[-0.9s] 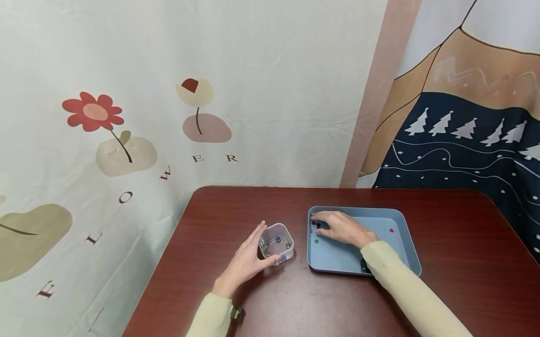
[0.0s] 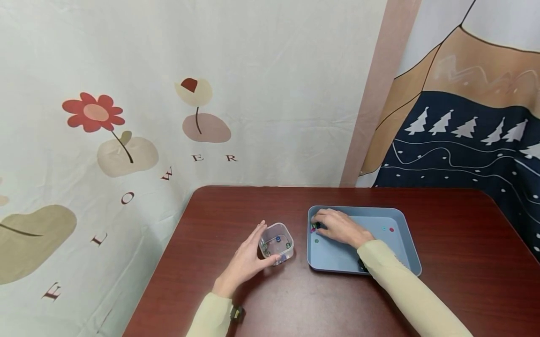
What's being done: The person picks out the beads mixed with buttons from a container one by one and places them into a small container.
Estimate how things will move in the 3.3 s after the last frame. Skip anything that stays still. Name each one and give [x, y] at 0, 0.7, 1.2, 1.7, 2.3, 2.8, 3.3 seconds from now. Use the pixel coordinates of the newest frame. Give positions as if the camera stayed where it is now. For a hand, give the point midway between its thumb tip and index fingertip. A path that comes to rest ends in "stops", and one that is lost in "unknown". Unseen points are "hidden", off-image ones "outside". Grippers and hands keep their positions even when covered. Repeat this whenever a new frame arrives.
small green glass bead: [313, 227] [315, 225] [315, 216] [312, 215] [296, 229] [284, 238] [281, 238]
right hand: [307, 228] [308, 227] [308, 219] [305, 218] [289, 233] [277, 241] [273, 242]

